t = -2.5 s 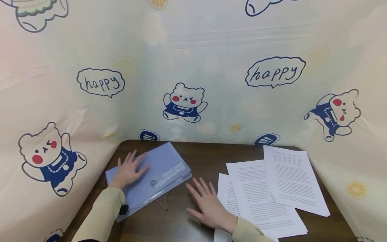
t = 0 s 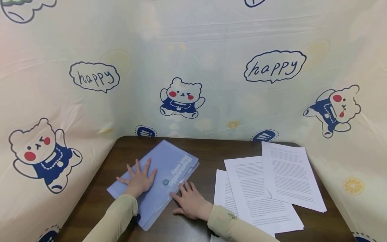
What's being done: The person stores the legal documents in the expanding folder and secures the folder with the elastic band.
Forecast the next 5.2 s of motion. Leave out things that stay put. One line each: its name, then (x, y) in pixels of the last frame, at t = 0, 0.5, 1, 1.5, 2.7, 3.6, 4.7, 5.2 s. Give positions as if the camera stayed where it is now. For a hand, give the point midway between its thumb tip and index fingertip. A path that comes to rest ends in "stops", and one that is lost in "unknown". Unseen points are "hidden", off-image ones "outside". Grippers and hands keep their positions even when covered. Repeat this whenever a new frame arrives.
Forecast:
blue expanding folder: (154, 182) (157, 183) (161, 186) (165, 188) (175, 191) stops
left hand: (147, 165) (147, 168) (149, 171) (152, 174) (160, 180) (161, 179) (198, 163) (203, 169)
right hand: (165, 203) (173, 201) (177, 201) (180, 202) (193, 203) (196, 209) stops

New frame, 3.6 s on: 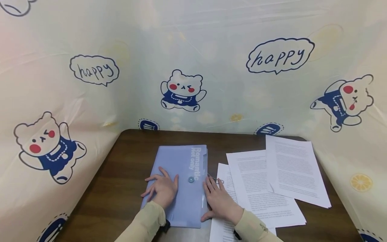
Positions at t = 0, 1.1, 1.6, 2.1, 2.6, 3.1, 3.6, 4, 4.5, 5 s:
left hand: (162, 173) (199, 157) (204, 163) (203, 163) (199, 160) (197, 157) (195, 157) (190, 153) (182, 147) (175, 146)

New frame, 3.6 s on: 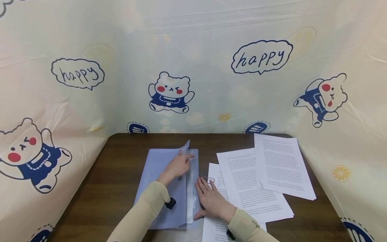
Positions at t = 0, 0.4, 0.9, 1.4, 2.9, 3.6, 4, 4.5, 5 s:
left hand: (185, 158) (180, 154) (172, 148) (165, 148) (153, 148) (146, 149) (145, 153) stops

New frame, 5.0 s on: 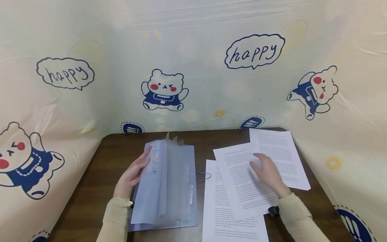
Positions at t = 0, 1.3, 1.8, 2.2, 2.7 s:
right hand: (247, 158) (286, 162) (288, 166) (289, 167) (291, 168)

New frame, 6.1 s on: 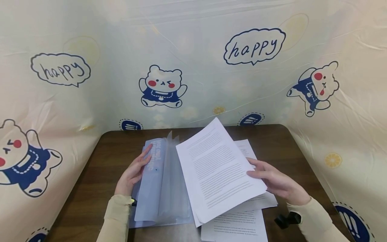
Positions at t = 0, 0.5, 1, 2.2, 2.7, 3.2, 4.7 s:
printed white document: (218, 171) (207, 176) (200, 173) (196, 168) (189, 171) (184, 173) (176, 174)
right hand: (236, 167) (223, 169) (215, 167) (211, 166) (203, 171) (196, 176) (189, 176)

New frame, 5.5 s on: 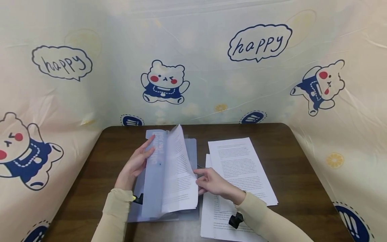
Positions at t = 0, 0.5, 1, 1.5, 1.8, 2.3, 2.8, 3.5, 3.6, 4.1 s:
right hand: (188, 177) (181, 179) (177, 183) (179, 182) (190, 178) (214, 169) (227, 167) (234, 166) (235, 166) (247, 163)

